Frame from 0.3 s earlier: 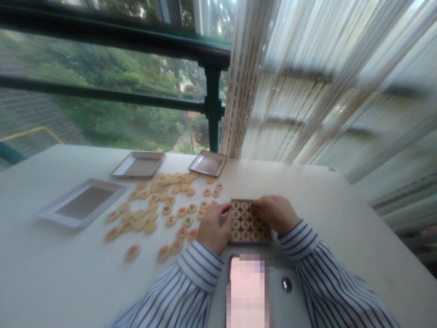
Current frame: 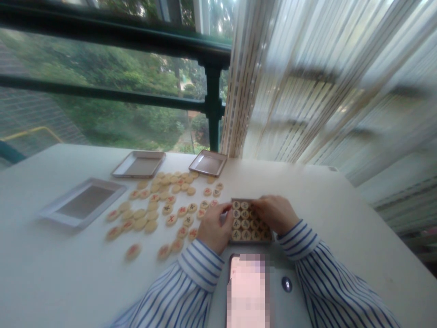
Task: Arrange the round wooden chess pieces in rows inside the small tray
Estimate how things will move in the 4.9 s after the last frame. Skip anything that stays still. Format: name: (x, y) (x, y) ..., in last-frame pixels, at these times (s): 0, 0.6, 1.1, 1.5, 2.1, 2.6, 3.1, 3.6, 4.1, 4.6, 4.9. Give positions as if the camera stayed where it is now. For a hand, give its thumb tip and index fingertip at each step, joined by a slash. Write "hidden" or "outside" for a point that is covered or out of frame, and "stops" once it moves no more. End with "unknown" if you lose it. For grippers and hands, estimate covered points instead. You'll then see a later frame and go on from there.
left hand: (232, 212)/(234, 207) (233, 213)/(234, 207) (233, 213)/(234, 208) (233, 213)/(235, 208) (174, 229)/(175, 218) (166, 256)/(172, 247) (164, 242)/(173, 231) (184, 192)/(188, 186) (189, 181)/(193, 176) (190, 185)/(194, 177) (187, 187)/(191, 182)
right hand: (255, 207)/(257, 210) (257, 208)/(257, 213) (259, 204)/(259, 206) (264, 200)/(261, 197) (255, 203)/(251, 195) (233, 210)/(233, 208) (214, 204)/(216, 202) (211, 182)/(215, 185) (211, 182)/(213, 186) (205, 179)/(205, 184) (205, 183)/(203, 181)

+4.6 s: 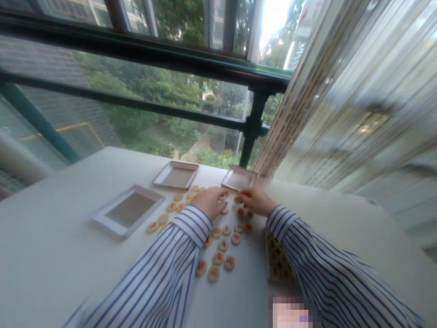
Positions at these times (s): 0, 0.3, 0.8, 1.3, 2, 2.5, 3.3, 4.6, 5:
round wooden chess piece with black character: hidden hidden hidden hidden (227, 193) (228, 195) (229, 205) hidden hidden
left hand: (226, 202)/(229, 194) (222, 204)/(225, 199) (222, 205)/(224, 199) (225, 212)/(230, 211) (229, 196)/(229, 192) (227, 193)/(228, 196) (210, 193)/(210, 191) (198, 213)/(202, 207) (199, 213)/(203, 206)
right hand: (239, 197)/(237, 202) (239, 201)/(236, 199) (241, 205)/(240, 204) (242, 203)/(245, 206) (243, 198)/(241, 199) (229, 202)/(228, 193) (231, 210)/(231, 208) (219, 210)/(222, 208) (218, 204)/(222, 210)

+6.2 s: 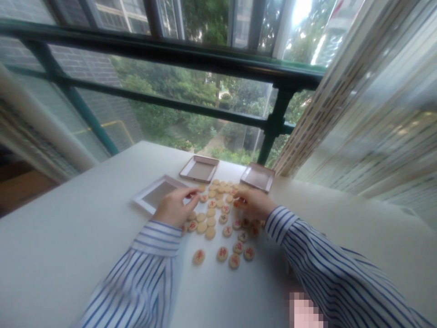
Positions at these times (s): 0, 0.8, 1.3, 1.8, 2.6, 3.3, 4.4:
round wooden chess piece with red character: hidden hidden hidden (234, 192) (236, 201) (237, 213) hidden
left hand: (200, 197)/(200, 191) (221, 193)/(221, 188) (223, 187)/(223, 185) (219, 184)/(220, 188) (209, 230)/(209, 222) (204, 249)/(208, 244) (217, 237)/(220, 232)
right hand: (237, 203)/(236, 202) (238, 202)/(238, 204) (242, 201)/(240, 201) (234, 197)/(231, 192) (236, 209)/(234, 206) (239, 216)/(238, 215) (237, 212)/(236, 212)

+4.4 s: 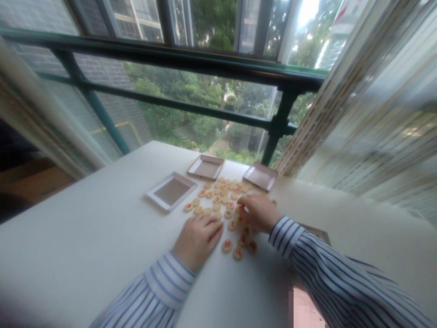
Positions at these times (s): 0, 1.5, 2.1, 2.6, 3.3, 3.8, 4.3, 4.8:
round wooden chess piece with black character: hidden (219, 217) (219, 224) stops
left hand: (222, 230)/(225, 226) (198, 209)/(200, 206) (191, 202)/(192, 197) (195, 203)/(196, 198) (207, 226)/(212, 218) (209, 226)/(213, 222) (210, 224)/(216, 219) (206, 217)/(211, 212)
right hand: (241, 208)/(240, 208) (220, 225)/(219, 220) (222, 231)/(223, 228) (225, 231)/(226, 229) (226, 223)/(227, 219) (229, 219)/(229, 220) (231, 220)/(230, 221) (229, 220)/(227, 219)

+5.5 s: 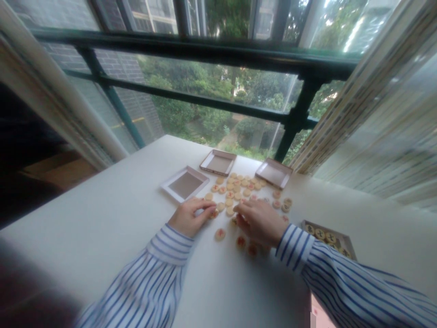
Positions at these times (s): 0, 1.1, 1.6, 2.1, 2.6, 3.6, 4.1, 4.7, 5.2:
round wooden chess piece with red character: (213, 214) (205, 241) (205, 241) (205, 241) (205, 241) (205, 241) (205, 241) (205, 241) hidden
round wooden chess piece with red character: hidden hidden hidden (217, 196) (215, 197) (237, 195) hidden hidden hidden
left hand: (213, 210)/(215, 206) (205, 225)/(207, 223) (203, 187)/(205, 183) (205, 194)/(208, 188) (215, 203)/(217, 192) (197, 212)/(199, 207) (198, 214)/(202, 206) (231, 189)/(233, 185) (235, 183)/(238, 182)
right hand: (240, 218)/(237, 217) (234, 215)/(232, 214) (222, 212)/(221, 208) (218, 198)/(217, 199) (217, 193)/(214, 199) (240, 195)/(236, 195) (251, 196)/(248, 197) (262, 194)/(258, 193) (248, 193)/(248, 191)

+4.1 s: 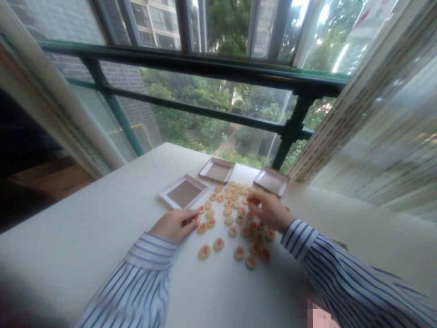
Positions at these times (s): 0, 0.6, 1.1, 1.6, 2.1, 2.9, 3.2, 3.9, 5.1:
round wooden chess piece with black character: hidden hidden hidden hidden (244, 191) (260, 192) (265, 193) hidden hidden
left hand: (198, 223)/(201, 214) (231, 197)/(233, 193) (235, 192)/(238, 190) (235, 194)/(239, 191) (244, 198)/(246, 188) (246, 204)/(246, 198) (247, 204)/(245, 200) (247, 205)/(246, 204) (248, 202)/(247, 199)
right hand: (251, 205)/(248, 205) (261, 203)/(258, 201) (248, 202)/(247, 200) (247, 199)/(249, 205) (249, 190)/(246, 197) (259, 193)/(256, 194) (266, 194)/(264, 195) (269, 191)/(270, 196) (264, 195)/(264, 198)

